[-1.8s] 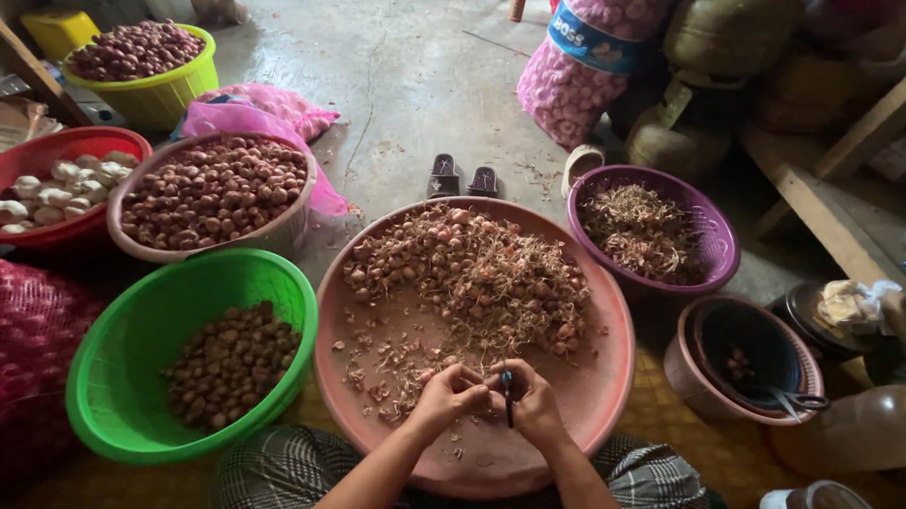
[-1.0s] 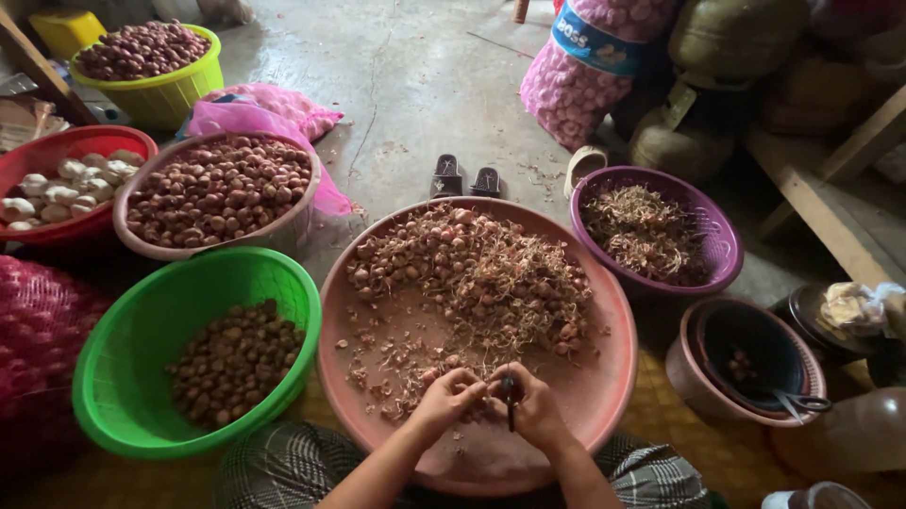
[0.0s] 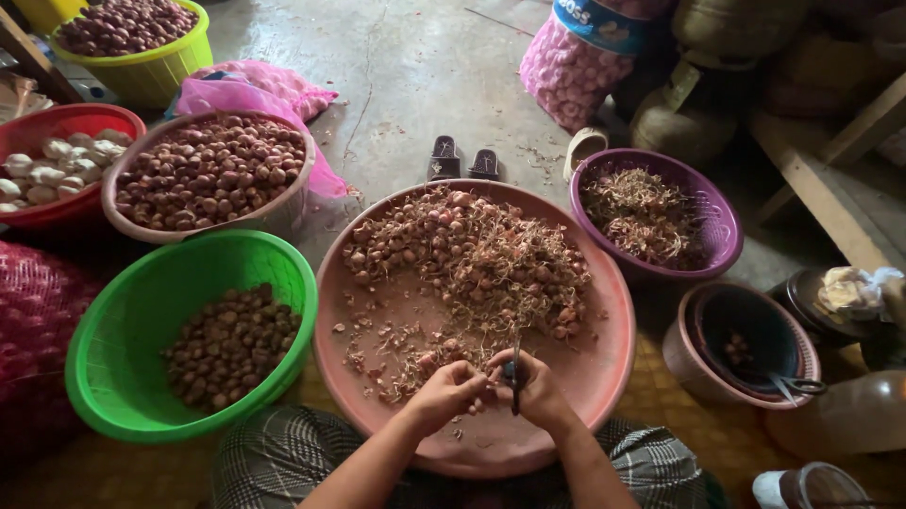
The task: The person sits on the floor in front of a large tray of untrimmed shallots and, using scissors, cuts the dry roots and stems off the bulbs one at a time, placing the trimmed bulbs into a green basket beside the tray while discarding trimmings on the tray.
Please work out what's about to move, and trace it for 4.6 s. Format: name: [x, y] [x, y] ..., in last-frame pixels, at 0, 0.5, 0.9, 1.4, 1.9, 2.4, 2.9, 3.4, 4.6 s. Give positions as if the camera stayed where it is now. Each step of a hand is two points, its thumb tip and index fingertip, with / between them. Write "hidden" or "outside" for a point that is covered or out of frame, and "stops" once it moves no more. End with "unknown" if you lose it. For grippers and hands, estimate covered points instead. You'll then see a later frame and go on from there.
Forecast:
black and blue scissors: [514, 372] [532, 358] [503, 388] [510, 380] [522, 371] [512, 399] [511, 399] [501, 400] [531, 359]
small reddish shallot: [484, 376] [471, 358] [467, 346] [470, 352] [481, 377] [460, 361] [467, 371] [467, 377] [485, 368]
left hand: [482, 377]/[481, 384] [469, 358]/[472, 359] [469, 353]/[462, 336] [473, 360]/[473, 344] [476, 373]/[478, 371] [459, 361]/[461, 359] [464, 369]/[464, 368] [466, 374]/[464, 375] [489, 375]/[486, 362]
right hand: [490, 389]/[492, 365] [503, 363]/[509, 346] [474, 401]/[507, 372] [484, 388]/[505, 361] [498, 374]/[510, 357] [488, 415]/[510, 385] [489, 421]/[508, 394] [484, 429]/[502, 403] [500, 375]/[508, 353]

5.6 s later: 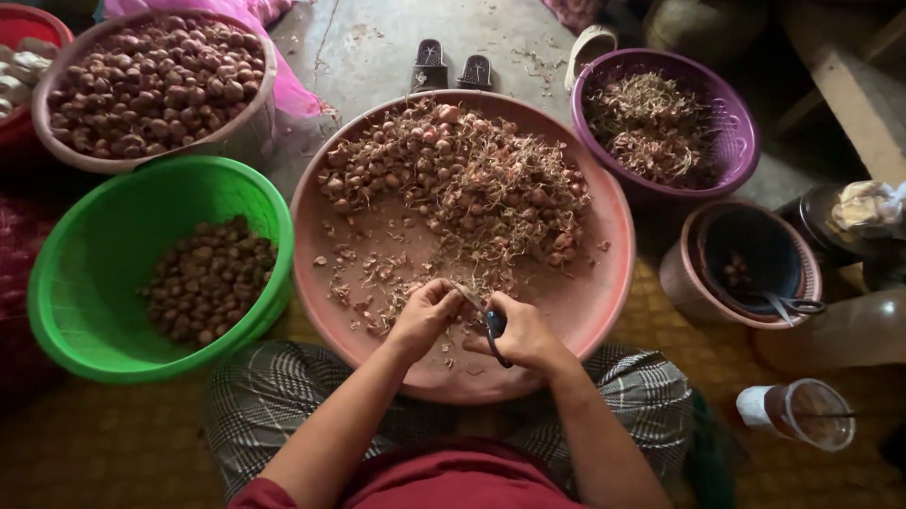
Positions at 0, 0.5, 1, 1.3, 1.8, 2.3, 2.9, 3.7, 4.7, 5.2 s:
black and blue scissors: [490, 320] [497, 313] [519, 287] [499, 324] [497, 327] [531, 296] [509, 292] [496, 326] [547, 286] [515, 294]
small reddish shallot: hidden hidden hidden hidden hidden [415, 286] [470, 301] [458, 294] hidden hidden
left hand: [460, 290]/[466, 297] [457, 293]/[459, 289] [478, 316]/[472, 302] [457, 294]/[448, 278] [457, 298]/[451, 283] [418, 282]/[412, 278] [470, 306]/[468, 298] [458, 294]/[457, 292] [481, 304]/[472, 299] [485, 300]/[481, 298]
right hand: [465, 346]/[490, 316] [472, 328]/[486, 306] [494, 301]/[502, 280] [476, 346]/[495, 314] [474, 340]/[490, 329] [507, 294]/[515, 287] [478, 306]/[486, 283] [476, 344]/[493, 331] [522, 291]/[537, 281] [492, 305]/[502, 281]

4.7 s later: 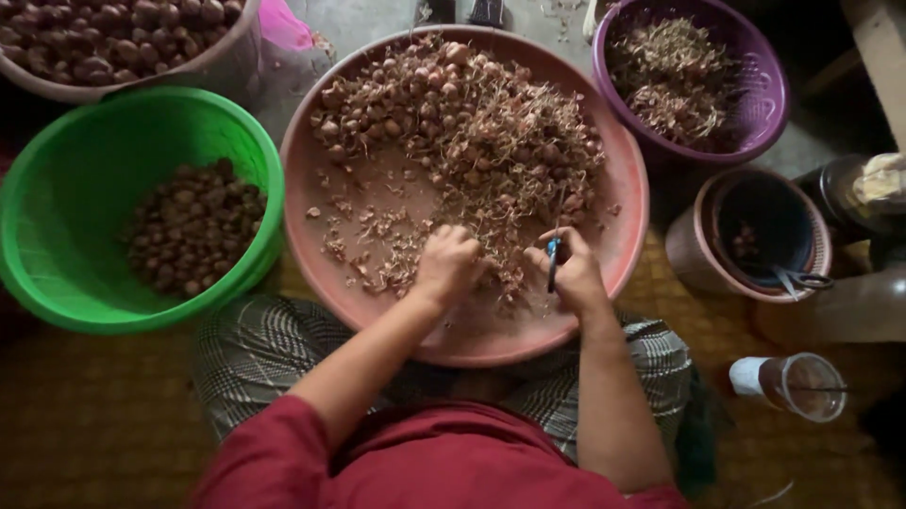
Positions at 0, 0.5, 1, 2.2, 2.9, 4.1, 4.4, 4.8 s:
black and blue scissors: [553, 249] [521, 256] [532, 247] [524, 254] [527, 247] [593, 226] [565, 242] [562, 240]
left hand: [483, 265]/[474, 259] [488, 261]/[483, 258] [490, 257]/[492, 254] [483, 271]/[484, 271] [464, 249]/[461, 251] [502, 223]/[509, 215] [509, 205]/[518, 195] [514, 201]/[523, 188]
right hand: [527, 253]/[544, 244] [496, 267]/[508, 243] [502, 256]/[514, 240] [494, 270]/[506, 246] [497, 265]/[503, 245] [562, 232]/[578, 217] [539, 248]/[556, 236] [537, 247]/[554, 237]

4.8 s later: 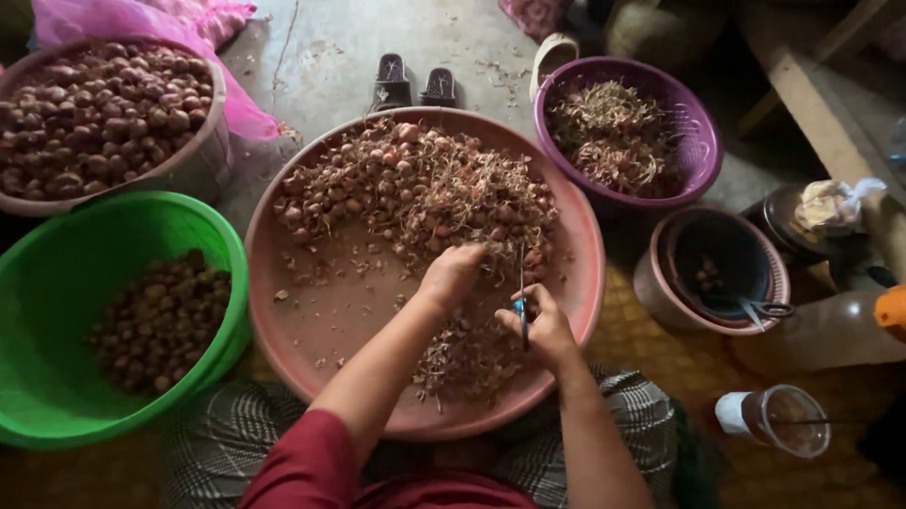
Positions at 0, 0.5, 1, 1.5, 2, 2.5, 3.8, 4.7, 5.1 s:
black and blue scissors: [522, 304] [489, 337] [500, 316] [509, 328] [494, 342] [519, 314] [474, 342] [439, 346] [342, 326]
small reddish shallot: hidden hidden hidden [435, 268] [457, 304] hidden hidden hidden hidden
left hand: [474, 268]/[481, 256] [459, 298]/[449, 291] [464, 278]/[453, 266] [442, 273]/[438, 266] [460, 305]/[457, 303] [464, 328]/[463, 322] [454, 312]/[447, 302] [417, 337]/[409, 299] [327, 280]/[348, 273]
right hand: [498, 314]/[515, 301] [466, 342]/[475, 331] [476, 320]/[492, 315] [482, 336]/[494, 329] [469, 345]/[482, 339] [500, 320]/[510, 317] [450, 359]/[469, 340] [412, 361]/[441, 329] [452, 350]/[472, 297]

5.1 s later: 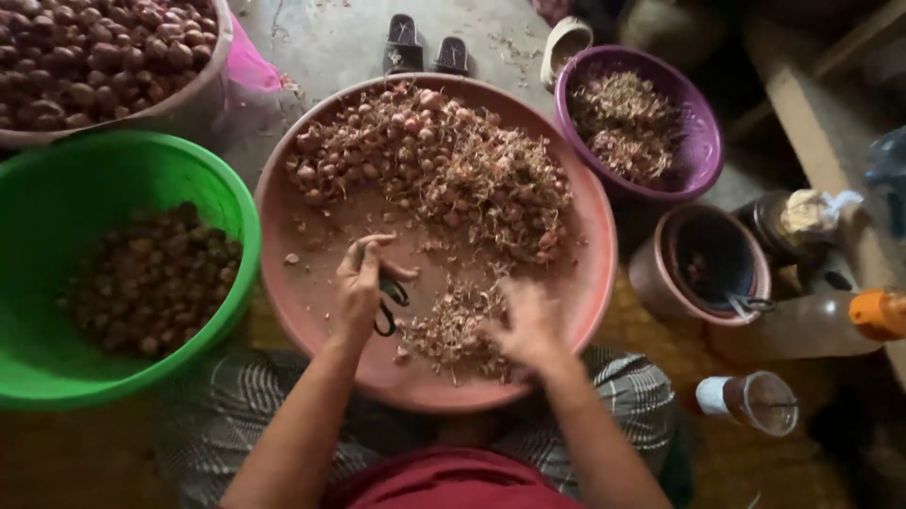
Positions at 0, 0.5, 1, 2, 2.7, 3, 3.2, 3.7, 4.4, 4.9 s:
black and blue scissors: [385, 293] [340, 279] [331, 272] [330, 253] [337, 249] [328, 257] [333, 263] [308, 276] [351, 425] [448, 391]
handful of dry shallot trimmings: [460, 328] [409, 310] [413, 304] [626, 99] hidden hidden hidden hidden hidden hidden
left hand: [373, 246]/[392, 240] [322, 227]/[349, 224] [303, 219]/[331, 213] [304, 213]/[341, 222] [314, 205]/[348, 214] [308, 207]/[342, 215] [311, 211]/[346, 219] [274, 220]/[322, 224] [301, 350]/[365, 353] [370, 462]/[371, 417]
right hand: [481, 324]/[503, 273] [401, 302]/[397, 251] [462, 368]/[428, 293] [613, 84]/[622, 88] [357, 123]/[349, 92] [384, 194]/[373, 182] [321, 161]/[308, 120] [384, 276]/[376, 245] [352, 450]/[354, 401] [415, 400]/[433, 369]

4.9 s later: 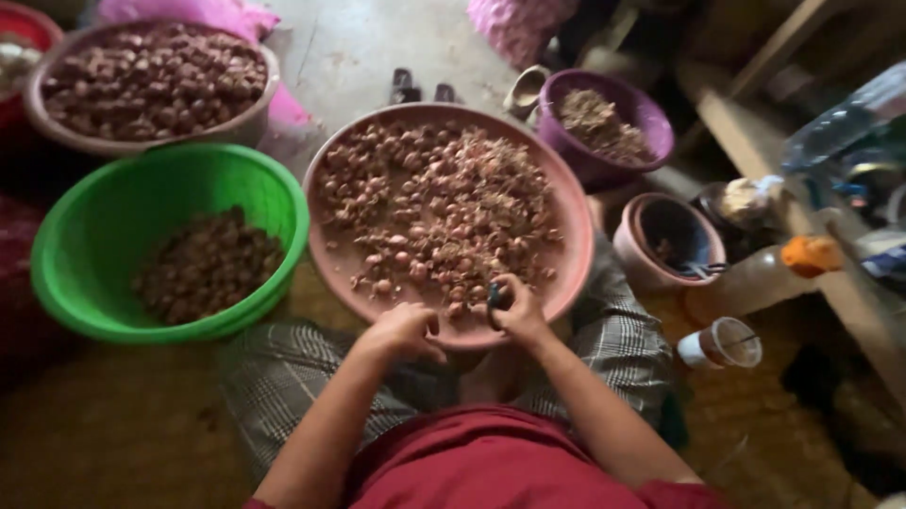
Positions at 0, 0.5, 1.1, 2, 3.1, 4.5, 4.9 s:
black and blue scissors: [494, 296] [538, 272] [493, 263] [495, 279] [490, 279] [486, 281] [495, 274]
left hand: [438, 360]/[435, 331] [489, 327]/[480, 316] [475, 264]/[474, 259] [470, 258]/[462, 249] [460, 252]/[458, 250] stops
right hand: [472, 302]/[482, 282] [516, 272]/[529, 258] [477, 272]/[485, 252] [478, 292]/[494, 274] [469, 283]/[478, 281] [465, 293]/[479, 284] [475, 276]/[481, 271]

